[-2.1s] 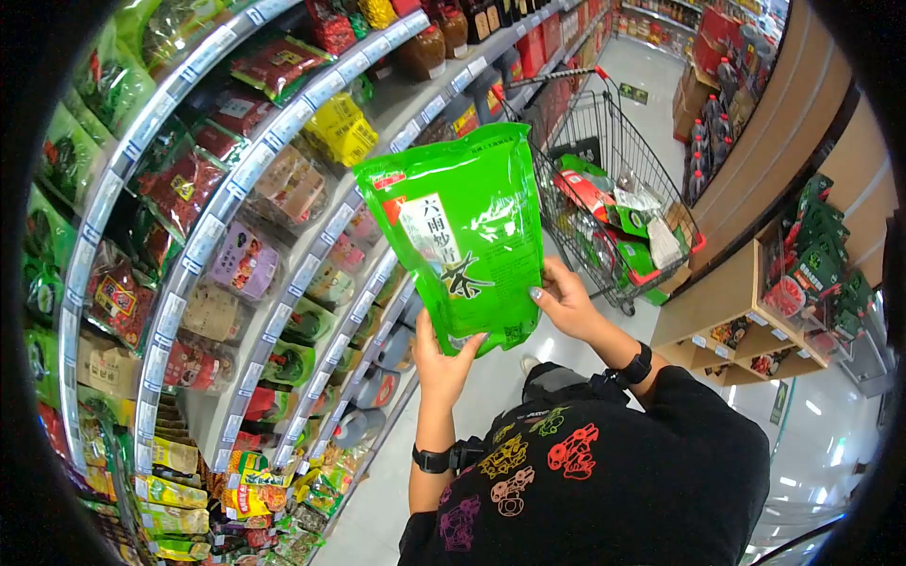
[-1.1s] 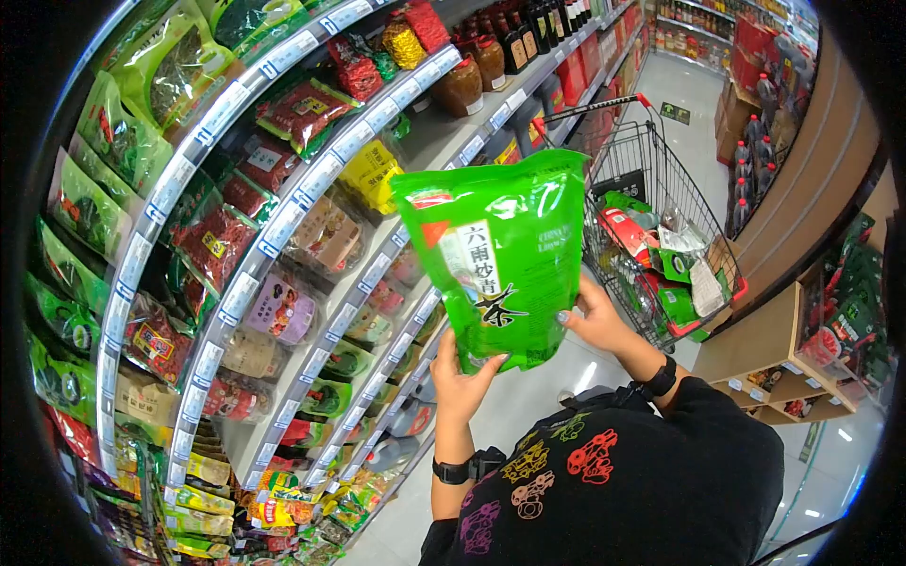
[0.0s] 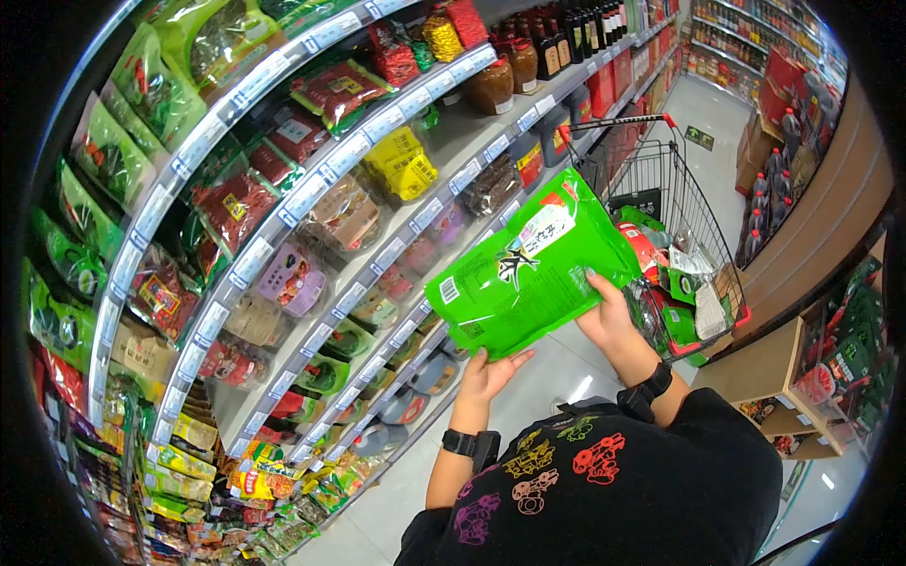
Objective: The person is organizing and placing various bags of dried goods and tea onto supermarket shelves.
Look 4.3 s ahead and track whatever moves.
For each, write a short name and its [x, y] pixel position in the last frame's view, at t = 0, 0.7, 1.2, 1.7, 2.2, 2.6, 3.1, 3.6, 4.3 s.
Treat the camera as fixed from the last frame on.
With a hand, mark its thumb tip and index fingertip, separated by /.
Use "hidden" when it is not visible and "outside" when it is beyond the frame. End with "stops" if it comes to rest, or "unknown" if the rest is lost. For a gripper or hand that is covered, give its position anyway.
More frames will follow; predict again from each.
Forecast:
large green tea pouch: [532, 266] [463, 370] [504, 395] [513, 374] [508, 352] [509, 349] [488, 363] [476, 367] [468, 400]
left hand: [483, 349]/[507, 320] [411, 436]/[424, 401] [463, 419]/[477, 394] [477, 392]/[481, 362] [471, 367]/[471, 343] [470, 360]/[472, 339] [449, 375]/[458, 359] [439, 381]/[446, 364] [427, 411]/[437, 394]
right hand: [590, 272]/[576, 254] [559, 383]/[540, 371] [554, 466]/[549, 444] [561, 457]/[558, 431] [563, 429]/[555, 404] [561, 427]/[552, 409] [539, 433]/[526, 411] [531, 435]/[515, 412] [509, 474]/[489, 443]

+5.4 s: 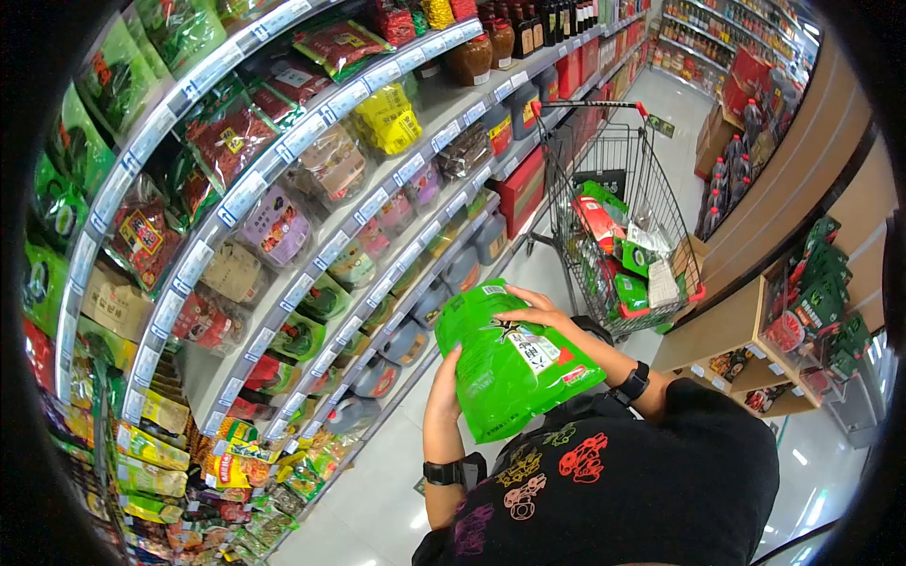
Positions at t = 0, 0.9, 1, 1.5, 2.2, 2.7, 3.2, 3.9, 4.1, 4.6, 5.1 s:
large green tea pouch: [514, 361] [485, 373] [487, 373] [485, 344] [554, 192] [531, 127] [472, 92] hidden hidden hidden hidden
left hand: [456, 348]/[476, 340] [432, 357]/[447, 359] [434, 355]/[446, 360] [431, 335]/[439, 340] [516, 183]/[512, 201] [494, 118]/[494, 120] [417, 88]/[419, 86] [410, 84]/[395, 85] [416, 85]/[401, 87] [415, 82]/[403, 79] [417, 71]/[407, 66]
right hand: [519, 335]/[502, 318] [488, 353]/[470, 334] [491, 360]/[474, 335] [488, 323]/[470, 309] [566, 178]/[552, 165] [539, 120]/[531, 108] [479, 85]/[469, 73] [439, 66]/[434, 60] [432, 56]/[427, 50] [439, 53]/[433, 45] [433, 68]/[427, 57]

